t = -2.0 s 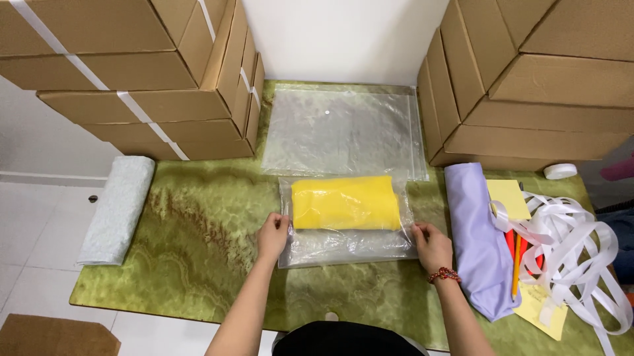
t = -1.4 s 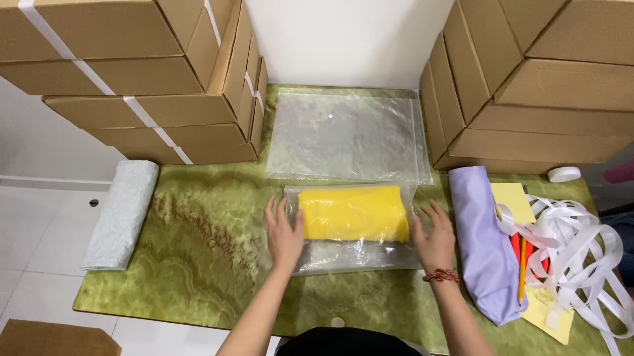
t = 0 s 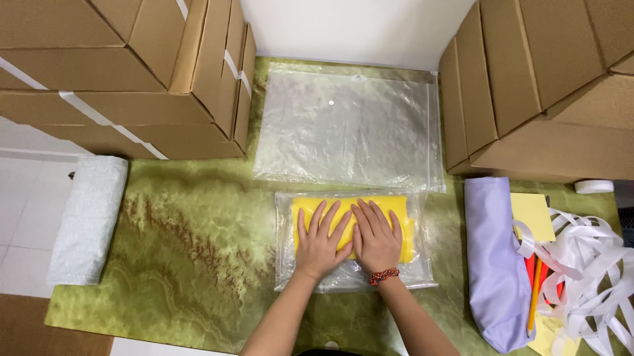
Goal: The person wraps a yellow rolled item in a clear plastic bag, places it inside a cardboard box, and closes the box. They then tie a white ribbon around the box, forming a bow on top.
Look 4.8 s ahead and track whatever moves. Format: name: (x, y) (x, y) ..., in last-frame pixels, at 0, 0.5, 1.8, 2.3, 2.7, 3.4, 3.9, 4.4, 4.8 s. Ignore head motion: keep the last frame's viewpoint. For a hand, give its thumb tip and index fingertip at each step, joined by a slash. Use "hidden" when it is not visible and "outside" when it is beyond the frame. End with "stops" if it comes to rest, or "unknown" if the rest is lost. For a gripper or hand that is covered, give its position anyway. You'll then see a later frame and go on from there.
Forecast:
yellow roll in clear plastic bag: (353, 232) (350, 237) (354, 251) (354, 254) (356, 242) (359, 293) stops
brown cardboard box with hinged lid: (594, 28) (594, 28) (594, 28) (594, 28) (594, 28) (594, 28) (594, 28) outside outside
left hand: (352, 239)/(352, 212) (350, 240)/(352, 219) (297, 279)/(295, 273) (352, 236)/(345, 210) (354, 242)/(346, 209) (345, 220)/(329, 190) (400, 207)/(391, 176) (389, 203)/(383, 179) (381, 206)/(375, 183)
right hand: (355, 223)/(351, 205) (355, 227)/(352, 209) (426, 274)/(424, 280) (371, 219)/(379, 203) (370, 220)/(383, 202) (492, 152)/(541, 125) outside/(583, 58) outside outside

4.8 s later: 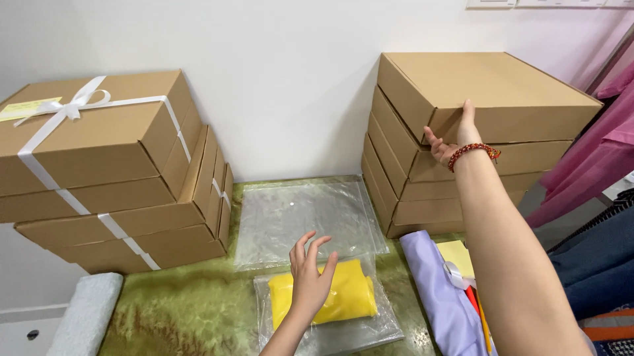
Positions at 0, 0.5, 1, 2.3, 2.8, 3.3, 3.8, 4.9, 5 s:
yellow roll in clear plastic bag: (326, 300) (326, 300) (326, 300) (326, 300) (326, 300) (326, 300) (333, 302) (341, 316) (351, 324)
brown cardboard box with hinged lid: (480, 89) (441, 90) (335, 165) (333, 235) (316, 206) stops
left hand: (336, 256)/(329, 242) (318, 248)/(313, 227) (276, 266)/(263, 247) (250, 280)/(264, 282) (255, 275)/(262, 276) (262, 279)/(255, 265) (250, 253)/(248, 251) (246, 255)/(245, 256) (246, 254)/(245, 256)
right hand: (470, 100)/(447, 128) (400, 166)/(394, 178) (318, 276)/(322, 257) (359, 234)/(352, 241) (306, 152)/(307, 139) (403, 249)/(397, 265) (370, 287)/(383, 290) (379, 317)/(381, 289) (393, 328)/(389, 289)

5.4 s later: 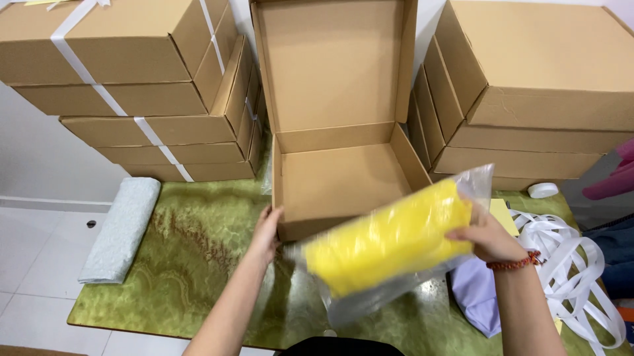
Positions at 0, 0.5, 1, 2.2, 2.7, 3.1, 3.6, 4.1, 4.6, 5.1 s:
yellow roll in clear plastic bag: (390, 240) (370, 176) (376, 115) (349, 222) (348, 234) (352, 239) (349, 241) (349, 238) (347, 235) (346, 245)
brown cardboard box with hinged lid: (342, 138) (342, 108) (346, 171) stops
left hand: (283, 208)/(271, 203) (283, 265)/(270, 238) (253, 224)/(251, 230) (309, 197)/(332, 197) (279, 206)/(307, 207) (305, 228)/(294, 226) (295, 229)/(296, 232) (314, 240)/(299, 219) (309, 234)/(297, 206) (306, 239)/(296, 209)
right hand: (451, 238)/(437, 200) (428, 169)/(421, 162) (444, 111)/(436, 105) (417, 213)/(401, 215) (407, 220)/(410, 216) (399, 222)/(402, 220) (403, 220)/(406, 220) (396, 218)/(400, 222) (401, 217)/(402, 215) (410, 145)/(423, 145)

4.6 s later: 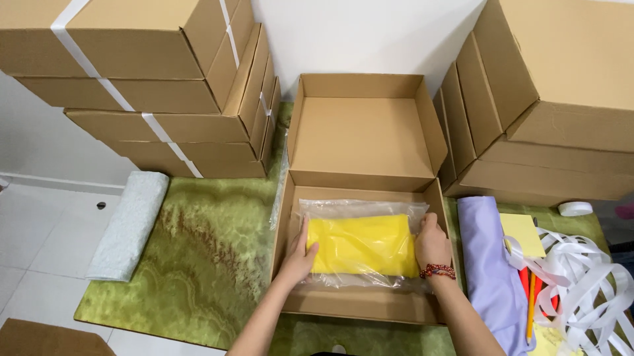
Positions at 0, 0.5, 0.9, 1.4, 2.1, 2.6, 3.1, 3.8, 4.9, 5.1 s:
brown cardboard box with hinged lid: (363, 181) (367, 180) (368, 180) (376, 189) (398, 260) (380, 263) (369, 205) (380, 189) (382, 136) (381, 131)
left hand: (321, 245)/(309, 212) (317, 246)/(307, 213) (289, 228)/(282, 214) (259, 189)/(264, 176) (188, 218)/(249, 161) (206, 245)/(256, 208) (275, 232)/(292, 227) (233, 189)/(253, 162) (245, 103)/(269, 94) (267, 131)/(253, 107)
right hand: (422, 227)/(423, 224) (440, 147)/(454, 147) (454, 163)/(455, 166) (449, 208)/(451, 205) (529, 235)/(551, 205) (494, 259)/(509, 249) (468, 263)/(443, 258) (517, 219)/(493, 188) (518, 107)/(505, 105) (483, 140)/(501, 125)

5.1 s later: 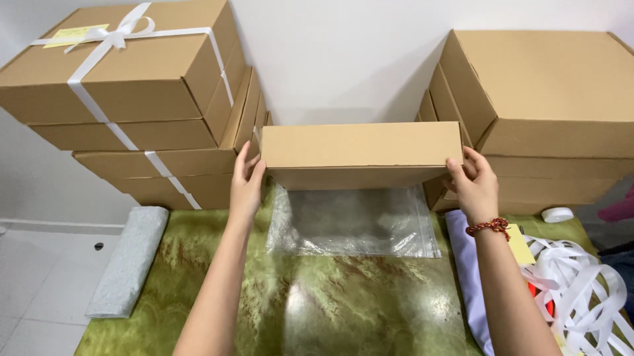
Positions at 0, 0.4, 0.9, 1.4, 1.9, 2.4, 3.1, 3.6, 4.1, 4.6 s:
brown cardboard box with hinged lid: (361, 156) (355, 209) (359, 243) stops
long white ribbon: (565, 285) (565, 285) (565, 285) (567, 293) (563, 290) (505, 280) (390, 263) (335, 245) (336, 245) (345, 267)
left hand: (263, 162)/(251, 142) (249, 185)/(259, 185) (305, 243)/(290, 230) (347, 250)/(342, 232) (358, 265)/(358, 252) (332, 231)/(349, 223) (271, 214)/(264, 228) (207, 223)/(195, 227) (148, 227)/(120, 238) (285, 264)/(273, 241)
right hand: (452, 161)/(467, 147) (469, 212)/(461, 207) (470, 275)/(474, 267) (484, 251)/(493, 247) (462, 257)/(462, 254) (329, 269)/(328, 274) (371, 259)/(370, 252) (449, 246)/(456, 249) (504, 235)/(516, 246) (407, 257)/(410, 246)

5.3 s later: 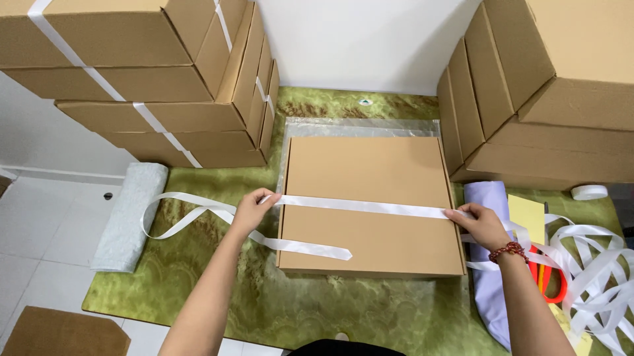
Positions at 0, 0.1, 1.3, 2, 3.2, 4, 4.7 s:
brown cardboard box with hinged lid: (369, 205) (369, 205) (370, 189) (367, 104) (367, 89) stops
long white ribbon: (365, 207) (367, 203) (368, 171) (443, 171) (412, 136) (358, 142) (361, 147)
left hand: (280, 198)/(278, 200) (278, 194)/(277, 197) (268, 190)/(274, 190) (268, 132)/(270, 135) (300, 133)/(296, 139) (360, 141)/(354, 138) (360, 144)/(355, 149)
right hand: (444, 215)/(454, 217) (457, 207)/(458, 213) (462, 184)/(458, 186) (462, 127)/(454, 132) (419, 128)/(413, 132) (357, 142)/(359, 148) (371, 136)/(370, 154)

